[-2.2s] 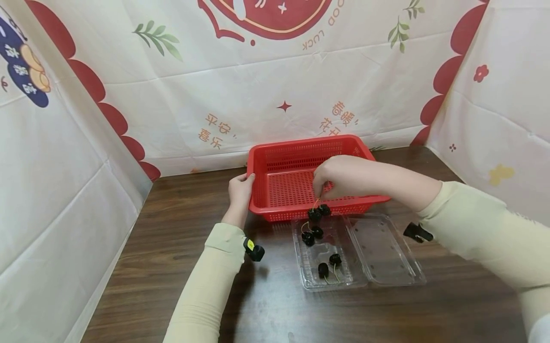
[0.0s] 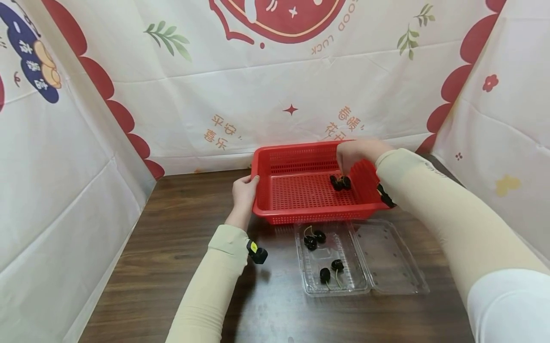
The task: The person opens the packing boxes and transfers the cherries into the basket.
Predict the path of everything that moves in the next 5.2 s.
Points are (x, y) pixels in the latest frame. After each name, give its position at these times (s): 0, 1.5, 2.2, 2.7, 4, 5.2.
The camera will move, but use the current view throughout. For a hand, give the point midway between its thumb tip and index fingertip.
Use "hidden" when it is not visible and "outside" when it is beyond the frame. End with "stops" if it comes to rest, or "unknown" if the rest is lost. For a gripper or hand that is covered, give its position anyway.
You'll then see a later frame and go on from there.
right hand: (353, 174) (350, 173) (357, 170) (354, 188) (338, 244) (351, 274)

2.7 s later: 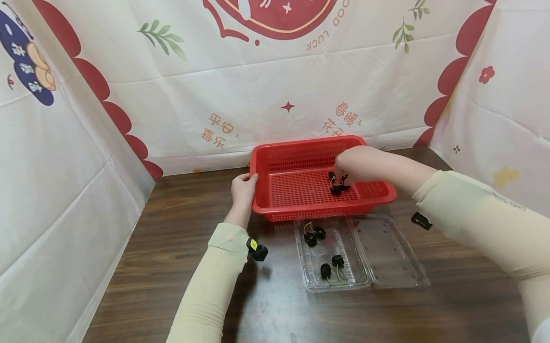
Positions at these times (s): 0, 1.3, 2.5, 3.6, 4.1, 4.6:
pair of dark cherries: (332, 267) (332, 267) (331, 270) (328, 248) (327, 234) (322, 216)
right hand: (352, 184) (337, 240) (350, 269) (344, 243) (339, 225) (333, 208)

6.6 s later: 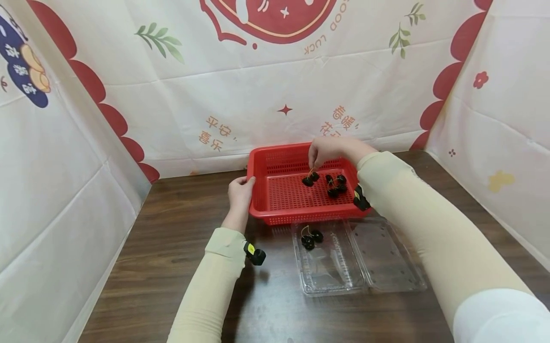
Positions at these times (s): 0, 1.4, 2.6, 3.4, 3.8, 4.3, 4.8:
right hand: (322, 167) (319, 168) (310, 161) (317, 208) (323, 226) stops

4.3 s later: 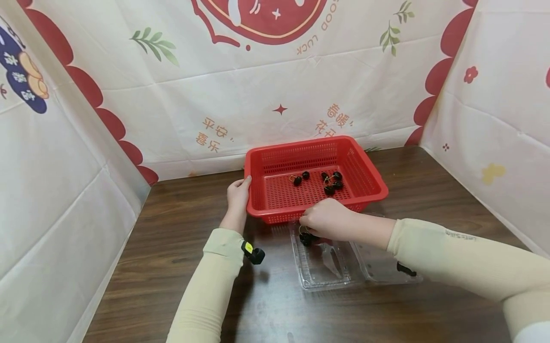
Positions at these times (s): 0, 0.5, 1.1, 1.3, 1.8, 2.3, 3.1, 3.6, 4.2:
bunch of dark cherries: (308, 238) (308, 239) (308, 238) (311, 234) (312, 220) (311, 200) (317, 178) (309, 172) (305, 171)
right hand: (319, 227) (318, 226) (323, 227) (324, 223) (326, 209) (329, 188) (326, 169) (321, 162) (317, 161)

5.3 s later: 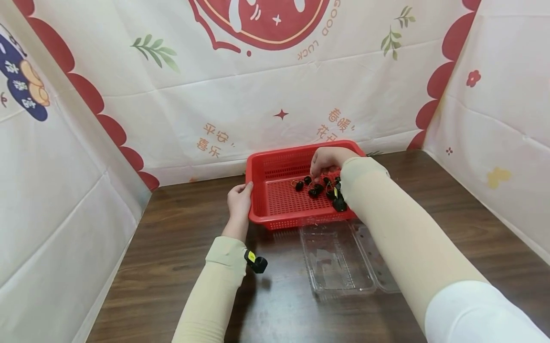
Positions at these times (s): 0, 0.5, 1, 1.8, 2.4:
left hand: (260, 183) (250, 178) (250, 174) (263, 174) (242, 185)
right hand: (321, 175) (318, 170) (310, 166) (318, 168) (336, 174)

